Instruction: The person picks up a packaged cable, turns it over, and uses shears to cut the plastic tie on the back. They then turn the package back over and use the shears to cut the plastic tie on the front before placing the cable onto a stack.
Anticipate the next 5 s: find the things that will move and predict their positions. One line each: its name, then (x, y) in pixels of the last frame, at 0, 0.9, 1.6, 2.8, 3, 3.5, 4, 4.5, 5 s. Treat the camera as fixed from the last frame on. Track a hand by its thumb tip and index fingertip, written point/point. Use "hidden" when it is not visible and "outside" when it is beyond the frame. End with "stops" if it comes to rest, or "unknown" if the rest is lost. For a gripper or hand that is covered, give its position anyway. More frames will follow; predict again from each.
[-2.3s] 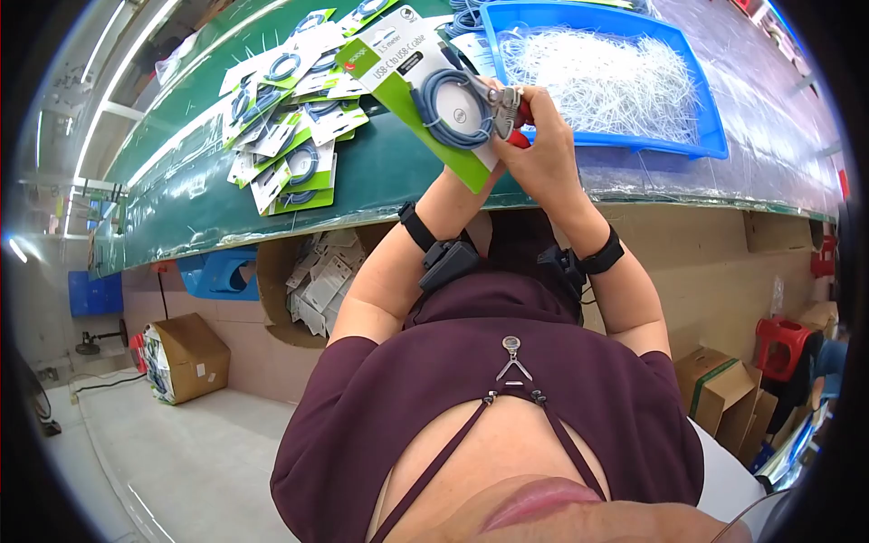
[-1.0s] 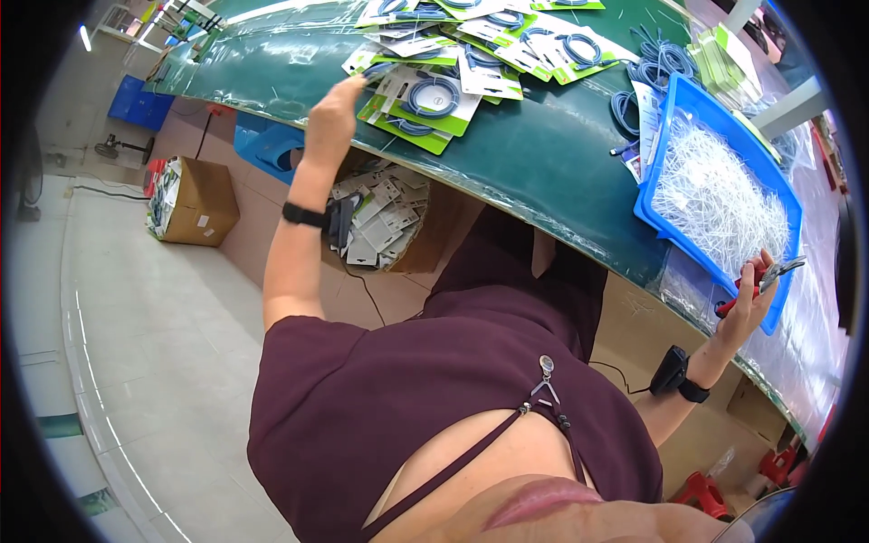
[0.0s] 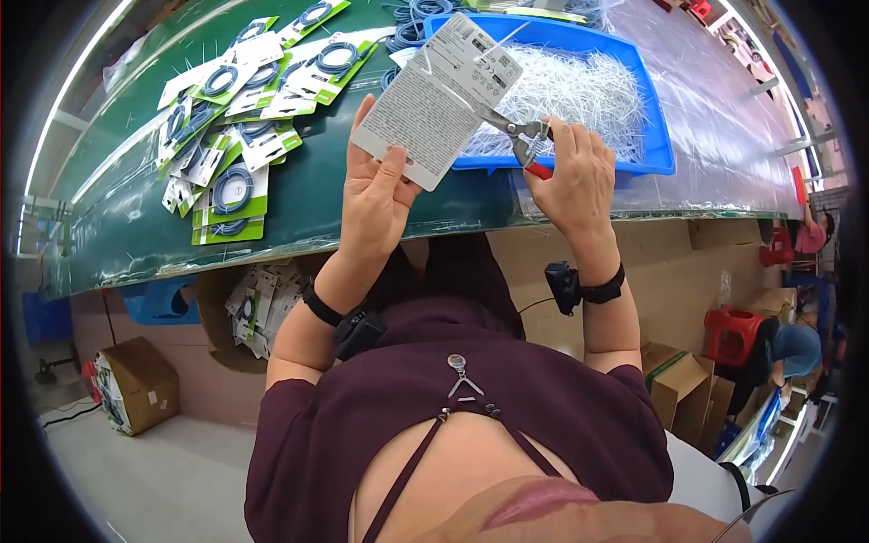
red-handled metal shears: (523, 136) (515, 140) (528, 119) (539, 122) (540, 124) (582, 120) (584, 120) (556, 128) (566, 129)
blue cable on green-white card: (437, 100) (446, 110) (455, 119) (497, 109) (502, 109) (537, 89) (503, 124) (487, 110) (480, 97)
left hand: (397, 148)/(373, 102) (411, 155)/(389, 109) (417, 164)/(399, 116) (466, 142)/(452, 94) (470, 136)/(457, 89) (505, 148)/(530, 120) (478, 162)/(486, 126) (464, 160)/(469, 121) (445, 146)/(459, 107)
right hand: (538, 164)/(549, 121) (523, 160)/(535, 127) (523, 138)/(546, 130) (548, 143)/(563, 132) (546, 142)/(561, 136) (555, 120)/(543, 114) (553, 131)/(535, 112) (541, 156)/(575, 126) (571, 157)/(596, 117)

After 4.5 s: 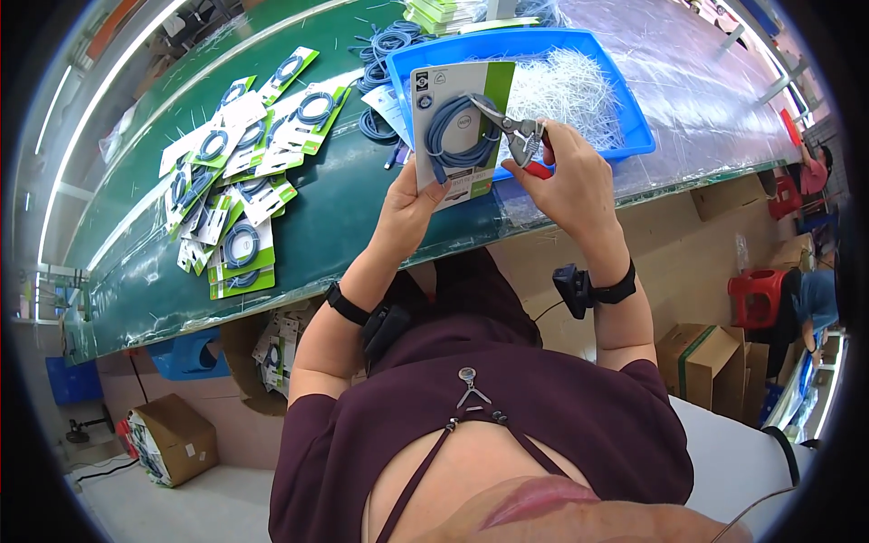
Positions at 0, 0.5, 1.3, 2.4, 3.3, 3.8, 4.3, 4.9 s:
red-handled metal shears: (521, 134) (529, 133) (528, 133) (531, 137) (507, 74) (569, 109) (558, 138) (456, 192)
blue cable on green-white card: (460, 130) (452, 120) (443, 123) (450, 117) (450, 135) (216, 364) hidden hidden
blue cable on green-white card: (240, 247) (240, 247) (240, 247) (240, 247) (240, 247) (240, 247) (243, 248) (330, 190)
left hand: (444, 183)/(442, 145) (424, 173)/(428, 135) (429, 173)/(427, 143) (405, 164)/(429, 128) (414, 186)/(416, 145) (227, 379)/(214, 373) (260, 266)/(244, 244) (261, 193)/(287, 178)
right hand: (512, 164)/(539, 128) (541, 158)/(555, 115) (533, 153)/(544, 116) (549, 157)/(553, 129) (508, 81)/(528, 59) (572, 115)/(544, 80) (581, 140)/(530, 113) (451, 217)/(461, 172)

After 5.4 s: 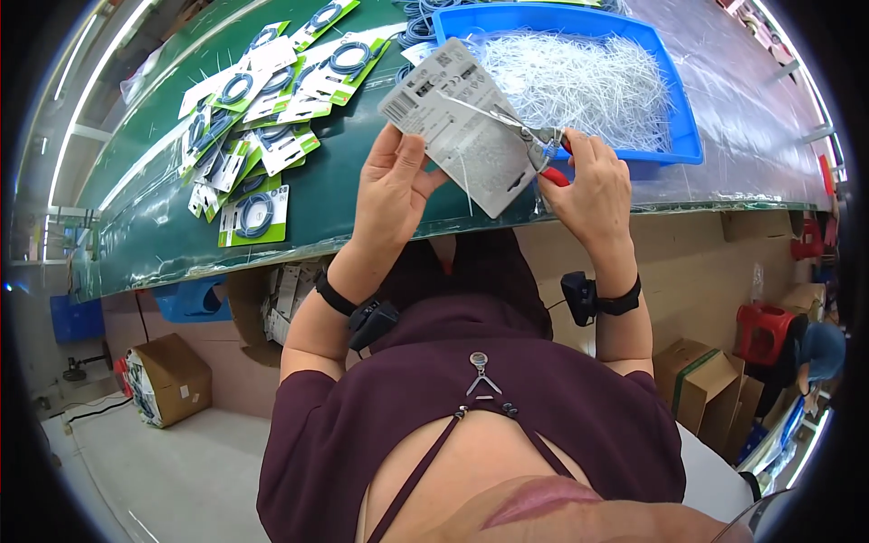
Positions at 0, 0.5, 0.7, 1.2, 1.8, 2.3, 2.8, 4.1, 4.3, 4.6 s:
red-handled metal shears: (539, 143) (544, 141) (551, 143) (567, 130) (558, 116) (557, 124) (571, 157) (574, 128) (565, 131) (577, 130)
blue cable on green-white card: (464, 126) (475, 138) (488, 138) (513, 120) (521, 118) (527, 135) (527, 132) (504, 116) (507, 114) (510, 101)
left hand: (410, 136)/(424, 106) (430, 138)/(441, 110) (442, 134)/(455, 105) (477, 93)/(490, 77) (493, 107)/(501, 85) (503, 107)/(504, 83) (496, 108)/(493, 78) (502, 131)/(494, 87) (507, 134)/(496, 88) (516, 139)/(502, 91)
right hand: (546, 169)/(567, 132) (555, 171)/(572, 131) (563, 171)/(581, 137) (575, 156)/(596, 147) (570, 146)/(588, 130) (569, 147)/(586, 136) (587, 183)/(604, 165) (563, 158)/(593, 125) (561, 160)/(594, 121) (586, 157)/(611, 111)

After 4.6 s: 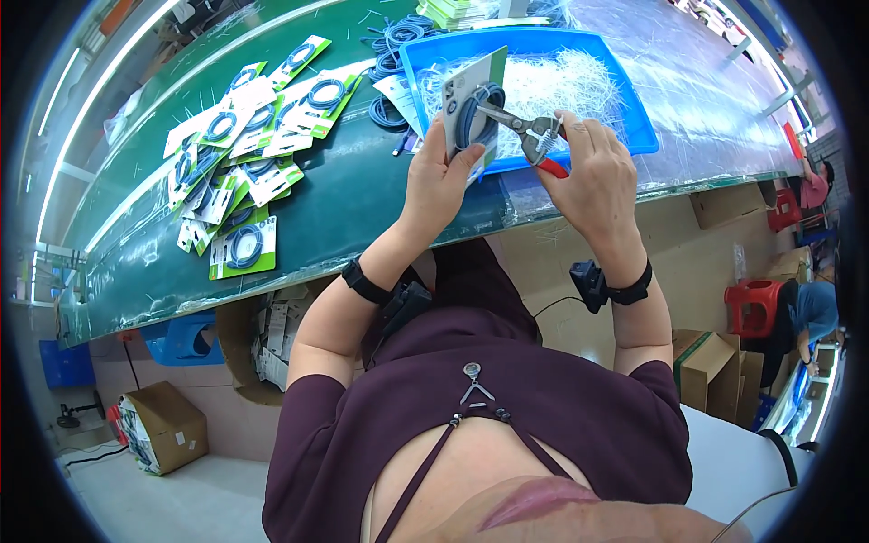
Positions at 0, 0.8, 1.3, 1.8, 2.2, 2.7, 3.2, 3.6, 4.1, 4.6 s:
red-handled metal shears: (534, 134) (566, 93) (615, 60) (589, 111) (592, 131) (477, 177) (512, 160) (531, 144) (544, 143) (564, 154)
blue cable on green-white card: (472, 117) (520, 128) (397, 203) hidden hidden hidden hidden hidden hidden hidden
blue cable on green-white card: (244, 248) (244, 248) (244, 248) (244, 248) (248, 245) (393, 187) (472, 194) (494, 173) (513, 162) (501, 151)
left hand: (481, 151)/(465, 110) (514, 168)/(512, 119) (381, 232)/(367, 185) (248, 336)/(228, 317) (239, 266)/(241, 248) (355, 202)/(368, 183) (432, 189)/(452, 176) (457, 154)/(474, 148) (475, 129)/(492, 136) (455, 127)/(471, 126)
right hand: (546, 158)/(561, 113) (544, 113)/(553, 93) (588, 62)/(594, 49) (620, 110)/(564, 92) (612, 135)/(558, 127) (490, 197)/(495, 157) (529, 177)/(538, 141) (543, 164)/(558, 147) (559, 162)/(571, 151) (582, 179)/(594, 156)

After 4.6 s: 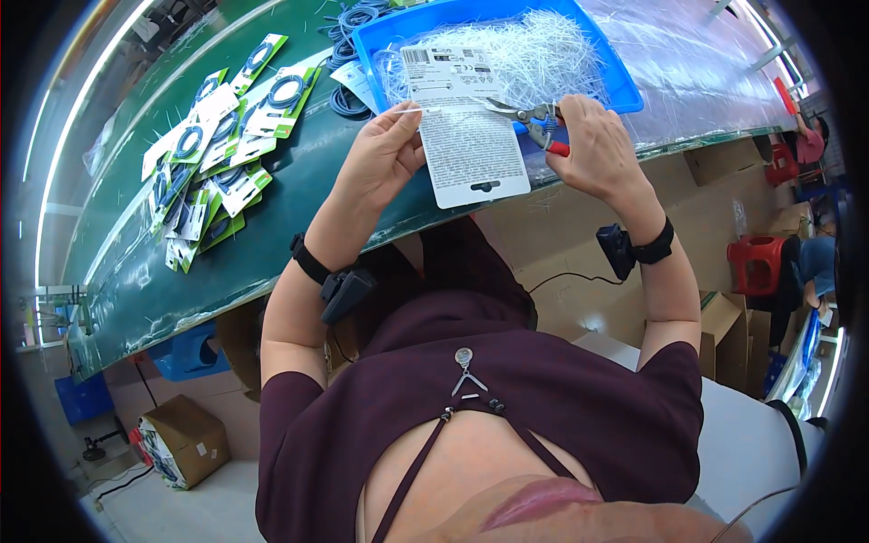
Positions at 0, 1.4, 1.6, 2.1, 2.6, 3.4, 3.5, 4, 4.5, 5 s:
red-handled metal shears: (536, 121) (521, 120) (525, 127) (566, 111) (492, 151) (506, 128) (505, 128) (510, 129) (501, 160) (469, 139)
blue cable on green-white card: (466, 125) (490, 125) (489, 126) (451, 99) (383, 126) (465, 123) (466, 124) (469, 129) (389, 156) (397, 153)
left hand: (411, 106)/(430, 102) (446, 100)/(463, 100) (450, 103)/(466, 100) (411, 92)/(431, 74) (395, 98)/(431, 86) (422, 105)/(439, 88) (422, 107)/(441, 88) (425, 110)/(443, 93) (384, 99)/(437, 84) (407, 104)/(451, 105)
right hand: (559, 145)/(570, 119) (544, 141)/(554, 118) (544, 148)/(555, 128) (553, 134)/(577, 123) (491, 172)/(513, 159) (529, 141)/(544, 122) (528, 139)/(543, 120) (531, 139)/(546, 128) (500, 182)/(522, 167) (494, 164)/(512, 139)

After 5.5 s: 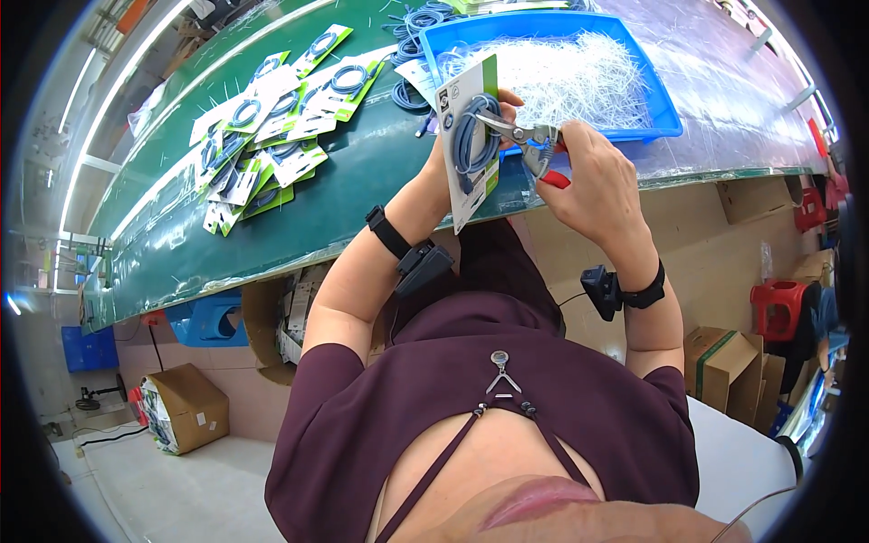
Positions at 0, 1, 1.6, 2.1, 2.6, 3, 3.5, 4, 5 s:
red-handled metal shears: (545, 138) (579, 136) (568, 100) (626, 106) (597, 114) (599, 145) (519, 111) (550, 103) (560, 109)
blue cable on green-white card: (470, 138) (484, 134) (500, 146) (292, 293) hidden hidden hidden hidden hidden
blue cable on green-white card: (295, 159) (295, 159) (295, 159) (295, 159) (295, 159) (297, 142) (432, 92) (479, 106) (505, 104)
left hand: (493, 102)/(518, 102) (502, 94)/(529, 96) (490, 89)/(512, 99) (273, 272)/(288, 269) (263, 234)/(245, 218) (288, 163)/(287, 140) (357, 112)/(384, 95) (403, 112)/(433, 102) (449, 97)/(469, 90)

